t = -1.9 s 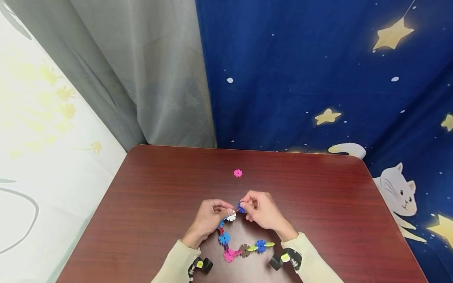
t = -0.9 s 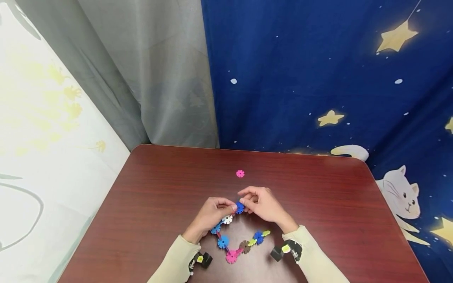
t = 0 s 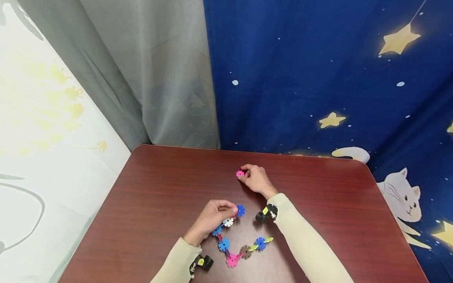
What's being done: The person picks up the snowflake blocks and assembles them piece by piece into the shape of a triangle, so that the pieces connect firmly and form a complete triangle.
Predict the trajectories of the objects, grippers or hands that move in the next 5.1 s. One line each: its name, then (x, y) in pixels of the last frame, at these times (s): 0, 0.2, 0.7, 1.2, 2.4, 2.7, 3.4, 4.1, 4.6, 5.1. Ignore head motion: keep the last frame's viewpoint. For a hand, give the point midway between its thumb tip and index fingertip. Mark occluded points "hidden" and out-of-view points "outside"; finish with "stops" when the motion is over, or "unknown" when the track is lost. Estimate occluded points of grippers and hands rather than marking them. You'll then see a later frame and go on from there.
multicolored snowflake block assembly: (224, 245) (224, 245) (223, 245) (223, 246) (220, 255) (219, 255) (215, 247) (207, 246) stops
pink snowflake block: (240, 175) (240, 175) (240, 180) (242, 189) (244, 213) (243, 213) (234, 205) (218, 206) stops
left hand: (234, 212) (234, 211) (233, 211) (231, 211) (233, 218) (231, 218) (222, 207) (211, 206) stops
right hand: (236, 173) (235, 174) (238, 178) (239, 190) (241, 216) (239, 216) (234, 207) (218, 209) (207, 213) (214, 210)

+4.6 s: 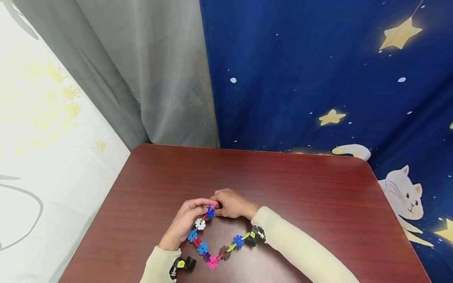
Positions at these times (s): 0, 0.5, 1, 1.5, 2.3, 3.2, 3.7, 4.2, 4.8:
multicolored snowflake block assembly: (203, 248) (204, 248) (211, 244) (227, 242) (231, 247) (242, 249) (238, 249) (237, 246) (240, 242)
pink snowflake block: (213, 206) (215, 204) (214, 201) (227, 201) (236, 204) (239, 207) (241, 208) (241, 207) (240, 202)
white snowflake block: hidden (218, 209) (233, 200) (241, 198) (242, 197) (242, 198) (244, 200) (244, 200) (243, 194)
left hand: (207, 207) (208, 205) (209, 201) (224, 200) (231, 205) (234, 211) (236, 211) (236, 211) (235, 202)
right hand: (207, 212) (214, 209) (230, 202) (237, 198) (239, 199) (239, 201) (240, 201) (241, 204) (245, 196)

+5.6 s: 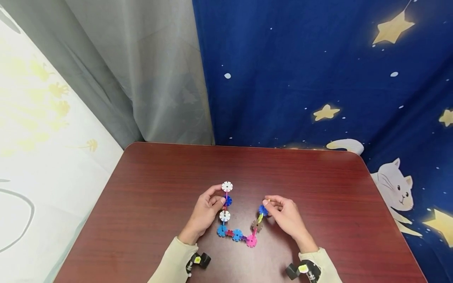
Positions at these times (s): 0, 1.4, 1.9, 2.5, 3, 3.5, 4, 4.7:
multicolored snowflake block assembly: (237, 235) (231, 246) (234, 248) (235, 249) (237, 252) (239, 244) (242, 241) (243, 237)
pink snowflake block: (226, 195) (234, 206) (234, 208) (231, 207) (231, 210) (232, 205) (235, 204) (240, 201)
white snowflake block: (226, 186) (239, 199) (237, 200) (233, 200) (233, 202) (233, 197) (237, 196) (242, 193)
left hand: (222, 194) (233, 199) (232, 199) (228, 198) (227, 201) (228, 196) (229, 198) (231, 209)
right hand: (260, 201) (235, 211) (234, 209) (234, 211) (233, 213) (235, 208) (239, 207) (244, 205)

